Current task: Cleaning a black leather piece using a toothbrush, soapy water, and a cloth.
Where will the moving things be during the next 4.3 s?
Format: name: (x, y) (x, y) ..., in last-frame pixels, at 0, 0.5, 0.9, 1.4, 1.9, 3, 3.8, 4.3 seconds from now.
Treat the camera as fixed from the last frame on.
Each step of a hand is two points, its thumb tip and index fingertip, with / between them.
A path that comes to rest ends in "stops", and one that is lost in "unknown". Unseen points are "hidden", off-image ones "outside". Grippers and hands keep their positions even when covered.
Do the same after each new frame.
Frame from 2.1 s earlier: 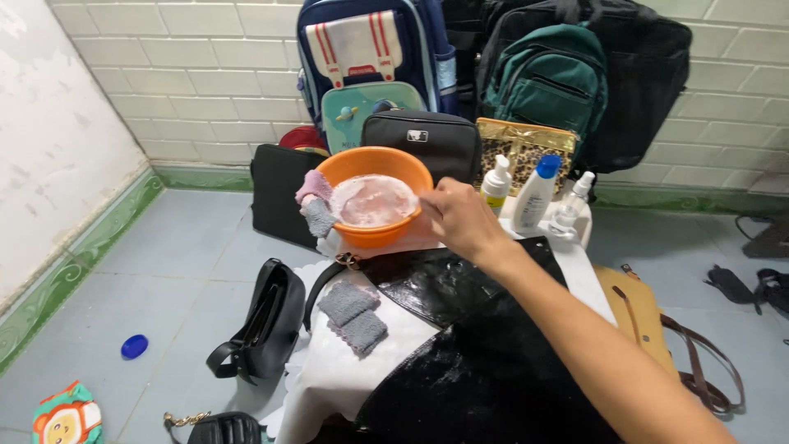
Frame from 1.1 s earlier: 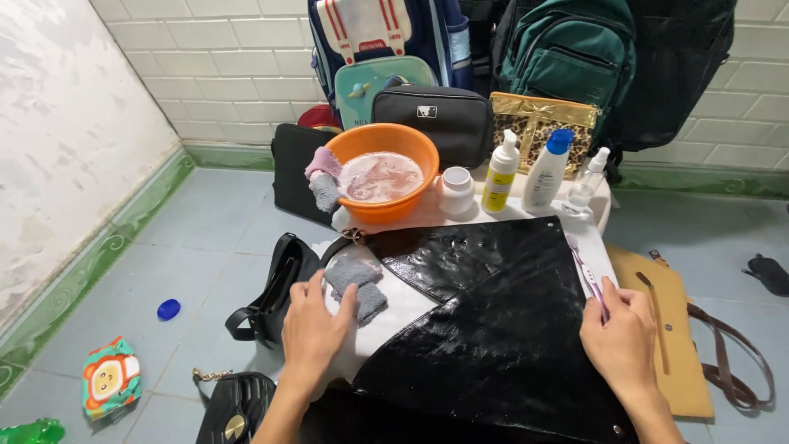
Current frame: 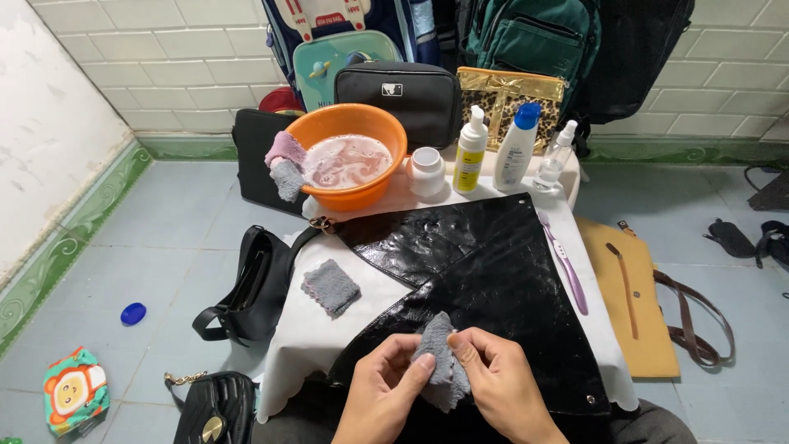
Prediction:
grey cloth with pink backing: (440, 361) (419, 356) (352, 158) (354, 154) (350, 156) (349, 156) (337, 136) (333, 106)
left hand: (424, 358)/(433, 351) (402, 327)/(413, 346) (362, 165)/(358, 131) (345, 165)/(350, 148) (349, 165)/(346, 156) (343, 166)/(345, 161) (325, 129)/(324, 129) (341, 97)/(327, 86)
right hand: (451, 342)/(444, 365) (430, 328)/(422, 348) (355, 143)/(356, 146) (365, 171)/(365, 156) (363, 155)/(364, 154) (364, 161)/(362, 152) (357, 125)/(351, 129) (335, 75)/(327, 76)

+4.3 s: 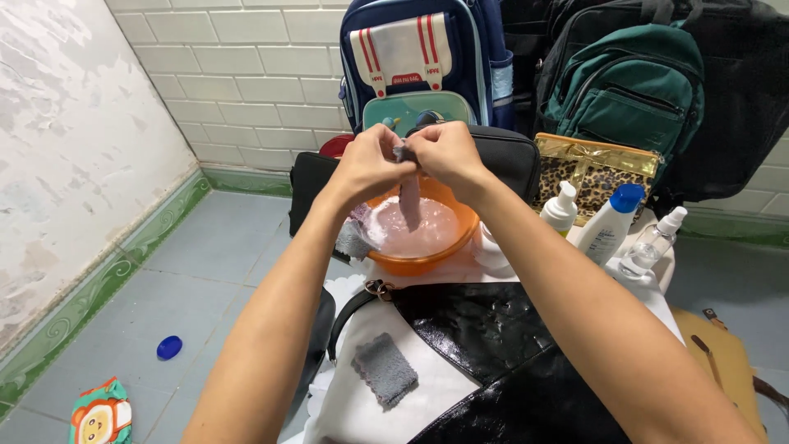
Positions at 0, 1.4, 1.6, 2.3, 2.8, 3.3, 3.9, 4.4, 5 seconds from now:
grey cloth with pink backing: (407, 179) hidden hidden hidden hidden (398, 131) (387, 195) (384, 422) outside
left hand: (418, 171)/(402, 157) (400, 197)/(400, 209) (400, 203)/(399, 217) (391, 185)/(391, 206) (394, 197)/(392, 202) (378, 148)/(374, 146) (381, 212)/(384, 209) outside/(385, 438) outside
right hand: (412, 146)/(403, 146) (407, 212)/(385, 163) (403, 219)/(397, 189) (400, 184)/(386, 165) (400, 196)/(402, 198) (415, 158)/(411, 131) (412, 192)/(397, 188) (393, 438)/(383, 400) outside

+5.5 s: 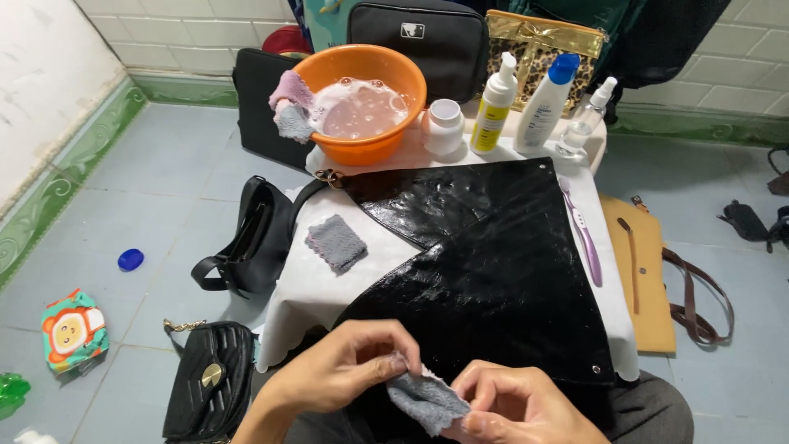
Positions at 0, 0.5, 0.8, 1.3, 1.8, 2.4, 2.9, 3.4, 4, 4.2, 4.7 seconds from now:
grey cloth with pink backing: (427, 400) (428, 368) (438, 385) (454, 390) (549, 166) (423, 231) (433, 212) (442, 194) (425, 279) (509, 209) (428, 333)
glossy black leather piece: (481, 263) (481, 263) (481, 263) (481, 263) (481, 263) (464, 295) (450, 301) (455, 297) (462, 288) stops
left hand: (402, 365)/(412, 371) (416, 380)/(440, 393) (387, 316)/(411, 318) (438, 400)/(430, 364) (342, 335)/(323, 317) (352, 334)/(353, 327) unknown
right hand: (468, 421)/(485, 428) (438, 423)/(440, 345) (459, 393)/(462, 331) (464, 417)/(468, 403) (544, 190)/(552, 169) (432, 253)/(417, 234) (505, 179)/(510, 161) (418, 216)/(417, 194) (454, 287)/(424, 285) (527, 207)/(504, 194) (447, 314)/(418, 301)

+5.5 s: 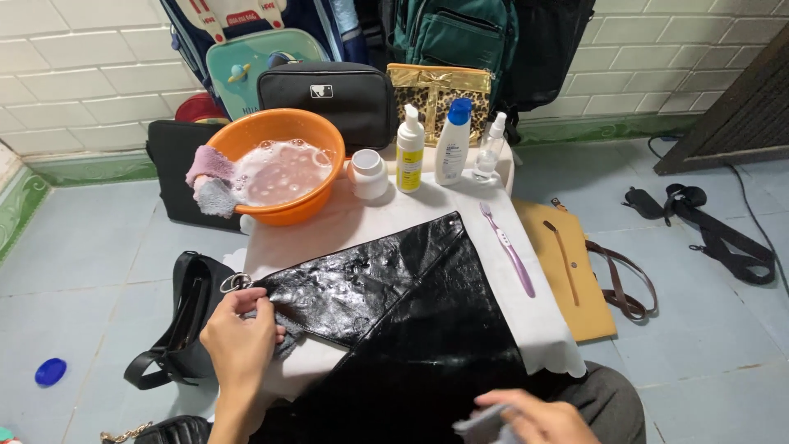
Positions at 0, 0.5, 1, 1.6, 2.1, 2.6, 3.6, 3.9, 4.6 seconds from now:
grey cloth with pink backing: (487, 425) (518, 410) (525, 340) (354, 312) (356, 405) (357, 383) (463, 275) (516, 423) hidden
glossy black leather piece: (404, 327) (402, 329) (399, 306) (401, 304) (400, 306) (404, 305) (385, 302) (393, 298) (339, 179)
left hand: (264, 304)/(265, 299) (257, 286)/(260, 281) (271, 276)/(260, 262) (248, 429)/(312, 382) (269, 418)/(300, 388) (315, 387)/(368, 368) (345, 396)/(380, 379) (342, 381)/(371, 361) (304, 352)/(293, 334)
right hand: (518, 418)/(490, 397) (521, 377)/(510, 381) (540, 331)/(543, 305) (358, 373)/(339, 333) outside/(373, 416) (342, 442)/(340, 408) (468, 317)/(449, 295) (493, 410)/(471, 366) (380, 106)/(413, 118)

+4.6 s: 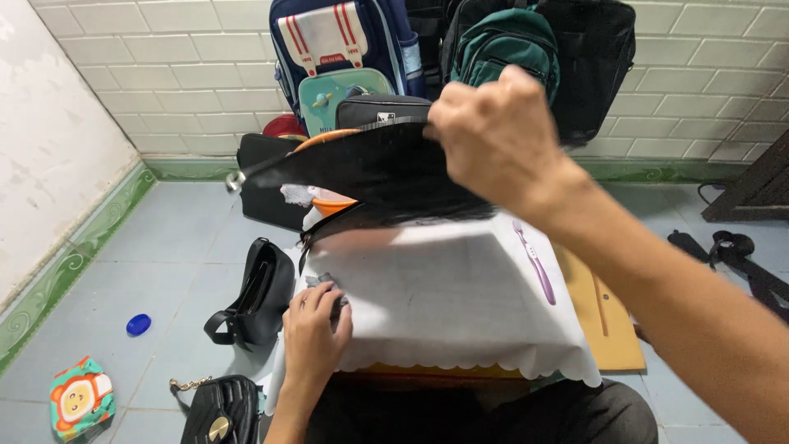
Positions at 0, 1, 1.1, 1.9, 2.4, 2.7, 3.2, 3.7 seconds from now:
grey cloth with pink backing: hidden hidden hidden (468, 226) (358, 261) (338, 274) (349, 292) (362, 300)
glossy black leather piece: (394, 173) (430, 301) (427, 307) (433, 315) (436, 294) stops
left hand: (348, 311)/(341, 296) (352, 362)/(332, 351) (353, 364)/(328, 352) (361, 385)/(350, 370) (320, 298)/(306, 280) (320, 275)/(326, 277) (341, 268)/(350, 266) (363, 295)/(363, 277)
right hand: (431, 116)/(453, 126) (441, 200)/(440, 196) (435, 210)/(433, 205) (472, 222)/(460, 204) (369, 248)/(361, 236) (362, 262)/(349, 240) (378, 277)/(370, 249) (382, 295)/(375, 278)

